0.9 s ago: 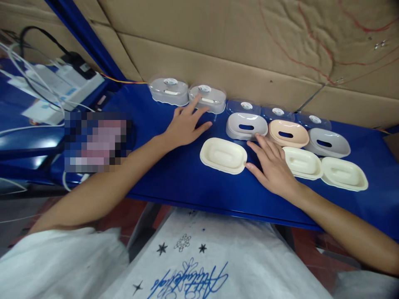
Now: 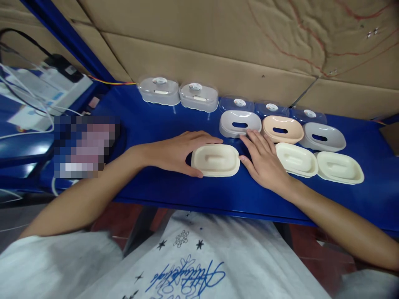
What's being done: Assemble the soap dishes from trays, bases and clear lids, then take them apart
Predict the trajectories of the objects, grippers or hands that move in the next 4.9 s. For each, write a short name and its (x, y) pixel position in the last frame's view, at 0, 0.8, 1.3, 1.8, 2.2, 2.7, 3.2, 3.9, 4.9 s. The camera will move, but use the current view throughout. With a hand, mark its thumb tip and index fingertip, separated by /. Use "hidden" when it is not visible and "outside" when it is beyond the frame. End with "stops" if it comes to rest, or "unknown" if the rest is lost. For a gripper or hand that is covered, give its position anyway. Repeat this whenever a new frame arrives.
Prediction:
cream oval soap tray: (216, 160) (226, 168) (217, 173) (221, 178) hidden hidden hidden (230, 167) (228, 169)
grey slotted soap dish base: (240, 125) (242, 144) (233, 161) (228, 165) (228, 165) (228, 166) (228, 166) (229, 167) (227, 172)
clear lid with sticker: (237, 105) (237, 105) (237, 105) (237, 105) (237, 105) (237, 105) (237, 105) (237, 105) (235, 123)
left hand: (204, 178)/(223, 145) (209, 177)/(225, 136) (212, 178)/(230, 144) (213, 182)/(230, 145) (214, 183)/(232, 148) (213, 185)/(231, 153) (213, 184)/(228, 159) (213, 183)/(231, 162) (212, 187)/(230, 153)
right hand: (241, 157)/(238, 138) (249, 163)/(235, 153) (239, 181)/(225, 169) (234, 188)/(220, 170) (234, 187)/(220, 169) (233, 187)/(219, 170) (232, 189)/(218, 174) (247, 160)/(236, 147) (234, 137)/(235, 117)

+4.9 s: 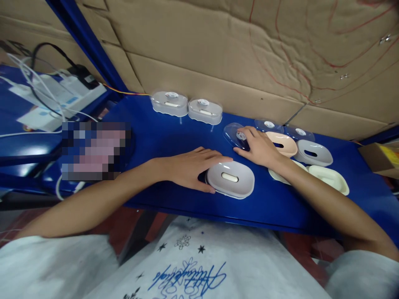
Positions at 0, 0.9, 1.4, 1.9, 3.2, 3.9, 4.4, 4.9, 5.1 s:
clear lid with sticker: (238, 135) (232, 168) (231, 171) (230, 171) (230, 173) stops
left hand: (216, 194)/(233, 162) (213, 191)/(229, 155) (214, 191)/(228, 148) (214, 191)/(230, 152) (220, 195)/(237, 161) (219, 194)/(237, 157) stops
right hand: (235, 148)/(237, 131) (238, 192)/(239, 169) (236, 193)/(234, 171) (234, 195)/(230, 171) stops

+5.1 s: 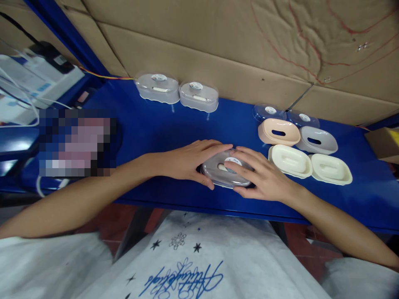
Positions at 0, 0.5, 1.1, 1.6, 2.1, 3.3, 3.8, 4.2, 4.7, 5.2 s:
grey slotted soap dish base: (226, 170) (226, 170) (231, 138) (242, 123) (238, 112) (237, 107) stops
clear lid with sticker: (227, 167) (227, 165) (232, 133) (244, 117) (239, 108) (238, 102) stops
cream oval soap tray: (290, 161) (290, 161) (290, 161) (290, 161) (290, 161) (228, 151) (229, 156) (227, 158) (230, 162) (225, 165)
peach slotted soap dish base: (279, 132) (279, 132) (279, 132) (279, 132) (279, 132) (274, 133) (265, 137) (267, 138) (269, 135) (244, 155)
left hand: (216, 190)/(233, 146) (216, 185)/(233, 145) (210, 142)/(210, 132) (213, 162)/(221, 147) (213, 162)/(221, 147) (214, 166)/(224, 151) (212, 169)/(220, 159) (208, 165)/(212, 159) (211, 170)/(218, 159) (215, 169)/(228, 143)
right hand: (234, 186)/(224, 165) (234, 186)/(224, 165) (245, 164)/(239, 161) (237, 162)/(235, 142) (232, 149)/(232, 131) (270, 147)/(265, 127) (264, 155)/(257, 136) (268, 157)/(263, 140) (267, 151)/(269, 139) (247, 174)/(244, 158)

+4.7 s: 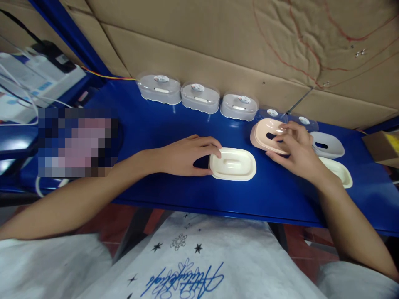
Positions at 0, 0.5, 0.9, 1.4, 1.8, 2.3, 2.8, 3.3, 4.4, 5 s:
cream oval soap tray: (233, 164) (228, 166) (223, 168) (224, 170) (225, 171) (226, 177) hidden hidden (239, 163) (239, 163)
peach slotted soap dish base: (271, 137) (246, 156) (242, 159) (240, 159) (239, 160) (238, 163) stops
clear lid with sticker: (272, 115) (272, 115) (272, 115) (272, 115) (272, 115) (272, 115) (272, 115) (272, 115) (271, 117) (270, 128)
left hand: (212, 171)/(219, 160) (216, 170)/(230, 145) (216, 170)/(230, 146) (217, 170)/(230, 148) (217, 170)/(229, 150) (217, 172)/(229, 153) (217, 173)/(227, 155) stops
right hand: (268, 153)/(270, 141) (248, 176)/(245, 160) (244, 178)/(239, 158) (242, 178)/(237, 156) (241, 179)/(235, 157) (241, 182)/(234, 161) (239, 183)/(233, 163) (238, 184)/(232, 163) (265, 134)/(277, 116) (262, 137)/(274, 120)

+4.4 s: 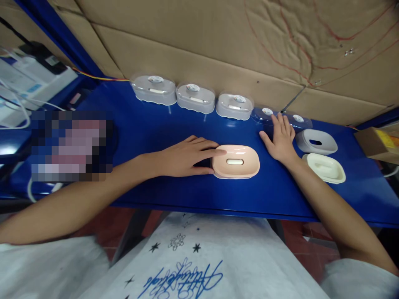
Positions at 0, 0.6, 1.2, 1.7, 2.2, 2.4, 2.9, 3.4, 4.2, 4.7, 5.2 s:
peach slotted soap dish base: (236, 162) (236, 162) (235, 162) (235, 162) (235, 162) (236, 162) (235, 163) (235, 164) (235, 163) (238, 156) (254, 130)
clear lid with sticker: (266, 115) (265, 126) (252, 146) (242, 155) (237, 157) (236, 157) (236, 158) (236, 161) (235, 159) (238, 151) (256, 126)
left hand: (213, 170)/(222, 154) (213, 170)/(223, 154) (215, 171)/(224, 151) (215, 169)/(224, 140) (214, 168)/(223, 138) (214, 168)/(223, 138) (214, 168)/(222, 139) (213, 168)/(225, 141) (213, 166)/(225, 143) (212, 165)/(223, 142) (211, 166)/(224, 150)
right hand: (261, 132)/(272, 115) (258, 136)/(269, 119) (251, 169)/(255, 138) (244, 180)/(243, 148) (241, 180)/(237, 151) (241, 180)/(236, 152) (239, 182)/(237, 151) (240, 185)/(236, 154) (239, 181)/(233, 153) (241, 171)/(236, 145) (258, 141)/(260, 121)

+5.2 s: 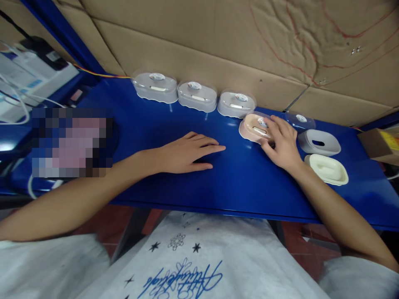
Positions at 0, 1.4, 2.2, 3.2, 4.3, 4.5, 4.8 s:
peach slotted soap dish base: (256, 130) (269, 115) stops
clear lid with sticker: (257, 125) (271, 111) stops
cream oval soap tray: (327, 169) (327, 169) (317, 171) (244, 168) (219, 158) stops
grey slotted soap dish base: (319, 143) (319, 143) (319, 143) (310, 140) (250, 140) (252, 143) (256, 145)
left hand: (212, 165)/(225, 149) (211, 165)/(223, 152) (210, 165)/(220, 154) (213, 168)/(233, 164) (210, 169)/(205, 162) (205, 169)/(206, 162) (202, 168)/(204, 163)
right hand: (259, 141)/(262, 120) (267, 137)/(273, 116) (291, 146)/(296, 151) (296, 140)/(293, 134) (265, 156)/(261, 142) (263, 161)/(264, 151) (258, 164)/(266, 153)

